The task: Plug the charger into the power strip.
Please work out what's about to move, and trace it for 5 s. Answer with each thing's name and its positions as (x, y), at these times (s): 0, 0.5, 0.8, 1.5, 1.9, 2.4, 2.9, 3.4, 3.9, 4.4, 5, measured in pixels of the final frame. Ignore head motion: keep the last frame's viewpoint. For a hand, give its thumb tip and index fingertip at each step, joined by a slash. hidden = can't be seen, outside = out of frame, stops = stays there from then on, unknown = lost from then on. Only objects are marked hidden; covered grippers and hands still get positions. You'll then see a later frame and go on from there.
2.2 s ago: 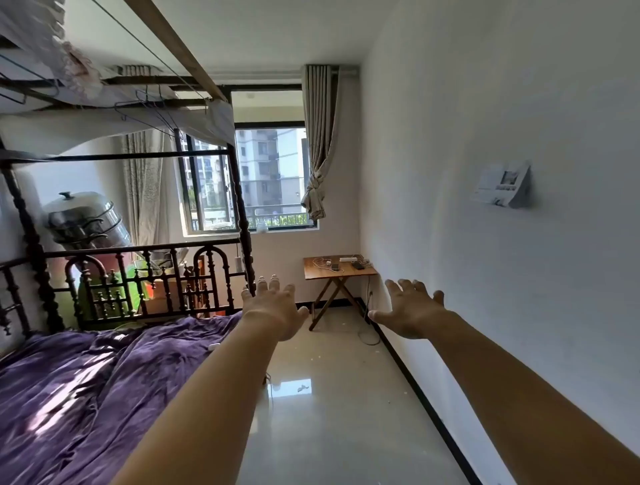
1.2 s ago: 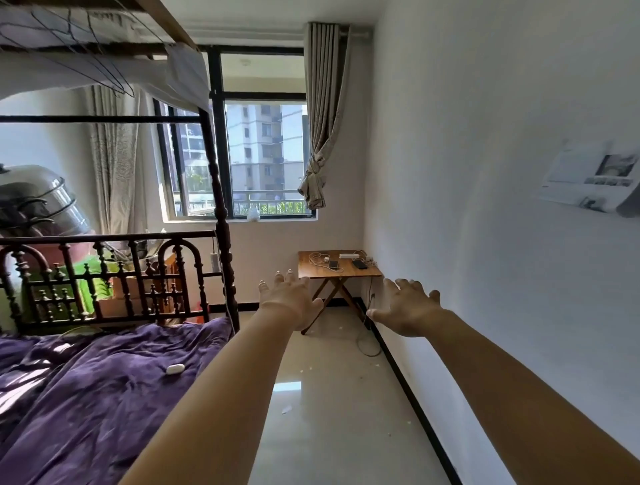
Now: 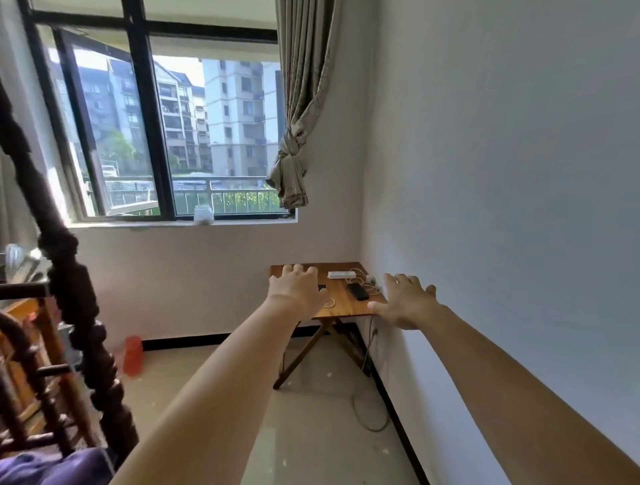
small white charger plug: (370, 279) (370, 279) (370, 279) hidden hidden (366, 273) (367, 274) (350, 269) (347, 269) stops
left hand: (326, 288)/(314, 269) (322, 250)/(316, 241) (325, 237)/(321, 232) (337, 233)/(333, 231) (338, 251)/(336, 250) (338, 272)/(336, 268) (335, 276)/(335, 271) stops
right hand: (369, 301)/(384, 270) (347, 257)/(356, 241) (347, 243)/(354, 233) (354, 240)/(358, 234) (352, 257)/(357, 254) (363, 268)/(367, 271) (363, 271)/(368, 272) (349, 268)/(349, 267) (347, 268)/(347, 266) stops

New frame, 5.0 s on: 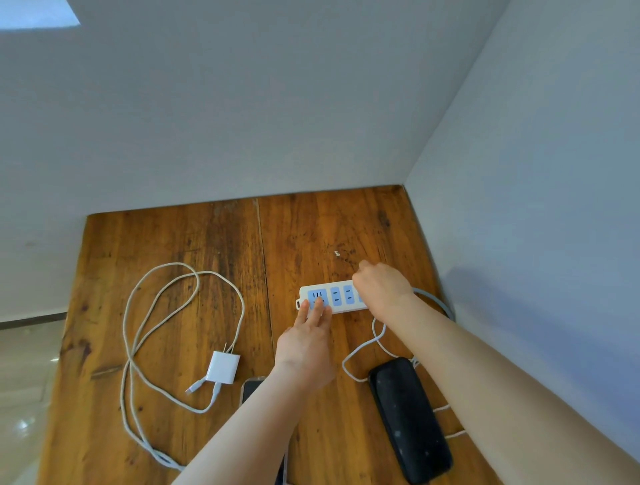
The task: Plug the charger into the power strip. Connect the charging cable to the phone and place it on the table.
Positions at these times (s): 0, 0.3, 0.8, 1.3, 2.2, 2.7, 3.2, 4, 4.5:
black phone: (410, 421) (410, 421) (410, 421) (410, 421) (415, 412) (411, 468) outside outside outside
thin white charging cable: (378, 343) (378, 343) (378, 343) (378, 343) (503, 418) outside hidden hidden hidden
left hand: (323, 350)/(326, 297) (328, 348)/(330, 294) (341, 349)/(332, 298) (383, 432)/(364, 387) (426, 424)/(386, 420) (418, 482)/(389, 459) outside outside outside
right hand: (366, 297)/(360, 281) (367, 298)/(362, 273) (364, 296)/(372, 263) (480, 419)/(472, 402) (458, 419)/(458, 413) (527, 443)/(506, 453) outside outside outside

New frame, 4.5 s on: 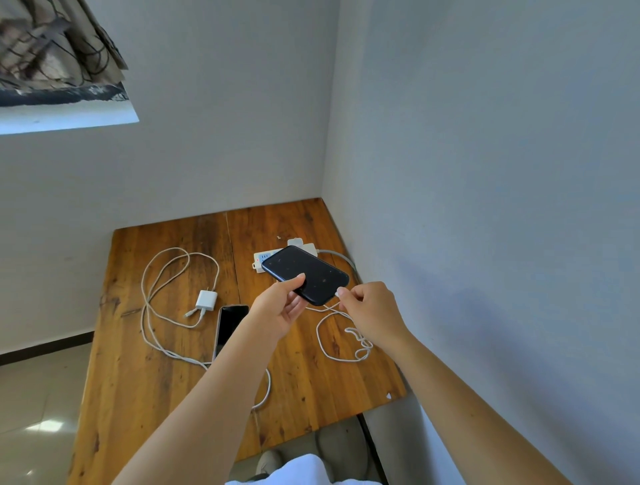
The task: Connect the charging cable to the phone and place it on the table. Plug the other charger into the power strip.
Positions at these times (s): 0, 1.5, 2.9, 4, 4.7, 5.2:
black phone: (305, 275) (308, 278) (309, 278) (334, 308) (328, 314) (324, 310)
thin white charging cable: (343, 332) (341, 347) (340, 345) (344, 333) (273, 257) (273, 257)
left hand: (308, 279)/(298, 280) (297, 284)/(297, 280) (298, 284)/(298, 278) (328, 311)/(327, 311) (298, 316)/(294, 315) (235, 325)/(213, 309)
right hand: (339, 285)/(340, 310) (334, 318)/(330, 333) (332, 320)/(330, 333) (355, 344)/(351, 350) (334, 336)/(336, 333) (232, 297)/(231, 297)

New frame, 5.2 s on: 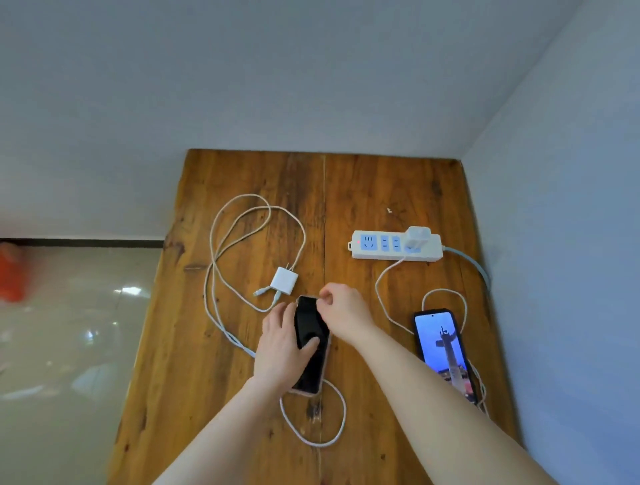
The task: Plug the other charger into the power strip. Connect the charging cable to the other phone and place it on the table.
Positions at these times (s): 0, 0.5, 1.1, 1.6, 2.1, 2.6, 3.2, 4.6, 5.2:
phone in clear case: (312, 345) (312, 345) (312, 345) (312, 345) (312, 345) (312, 345) (312, 345) (317, 349) (323, 324)
square white charger plug: (284, 280) (325, 253) (376, 220) (378, 228) (371, 229) hidden hidden (379, 237) (379, 237)
long white charging cable: (230, 270) (230, 270) (230, 270) (230, 270) (230, 270) (230, 270) (230, 270) (286, 248) (316, 433)
left hand: (317, 333)/(291, 298) (315, 336)/(293, 292) (347, 293)/(353, 243) (353, 287)/(361, 240) (356, 288)/(361, 241) (353, 288)/(359, 242) (355, 288)/(360, 243) (319, 344)/(300, 332) (304, 305)/(288, 301)
right hand: (320, 296)/(318, 291) (290, 276)/(278, 266) (370, 215)/(382, 210) (376, 211)/(389, 215) (362, 220)/(381, 221) (356, 230)/(374, 222) (358, 229)/(376, 224) (370, 320)/(367, 320) (418, 341)/(411, 354)

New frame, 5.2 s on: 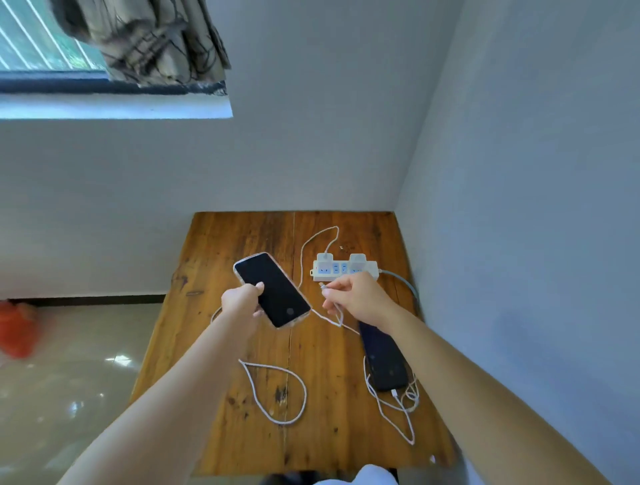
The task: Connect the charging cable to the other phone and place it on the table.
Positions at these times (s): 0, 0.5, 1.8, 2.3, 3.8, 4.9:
phone in clear case: (272, 290) (282, 266) (274, 248) (275, 244) (285, 251) (278, 256)
long white charging cable: (270, 370) (296, 324) (289, 314) stops
left hand: (264, 286)/(255, 288) (273, 263)/(259, 265) (267, 243)/(251, 245) (266, 239)/(252, 240) (271, 251)/(273, 251) (263, 258)/(267, 257)
right hand: (323, 292)/(321, 301) (325, 297)/(327, 309) (300, 262)/(304, 275) (299, 263)/(303, 275) (307, 285)/(308, 292) (301, 293)/(304, 299)

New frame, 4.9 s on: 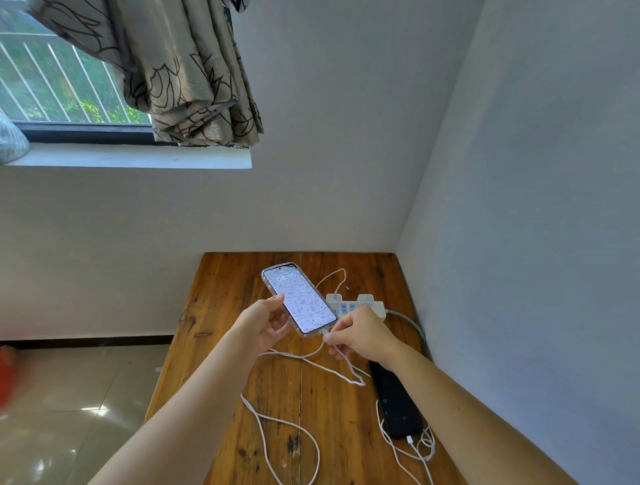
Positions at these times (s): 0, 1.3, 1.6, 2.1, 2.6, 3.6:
phone in clear case: (299, 298) (302, 300) (299, 306) (293, 319) (289, 353) (292, 356)
long white charging cable: (310, 360) (312, 359) (311, 359) (311, 378) (293, 411) (287, 417)
left hand: (286, 300)/(288, 298) (289, 300)/(292, 299) (287, 305)/(291, 305) (283, 317)/(285, 318) (281, 348)/(282, 353) (280, 354)/(277, 353)
right hand: (325, 335)/(327, 341) (326, 336)/(328, 341) (323, 344)/(326, 349) (316, 354)/(319, 360) (307, 390)/(308, 396) (303, 391)/(303, 393)

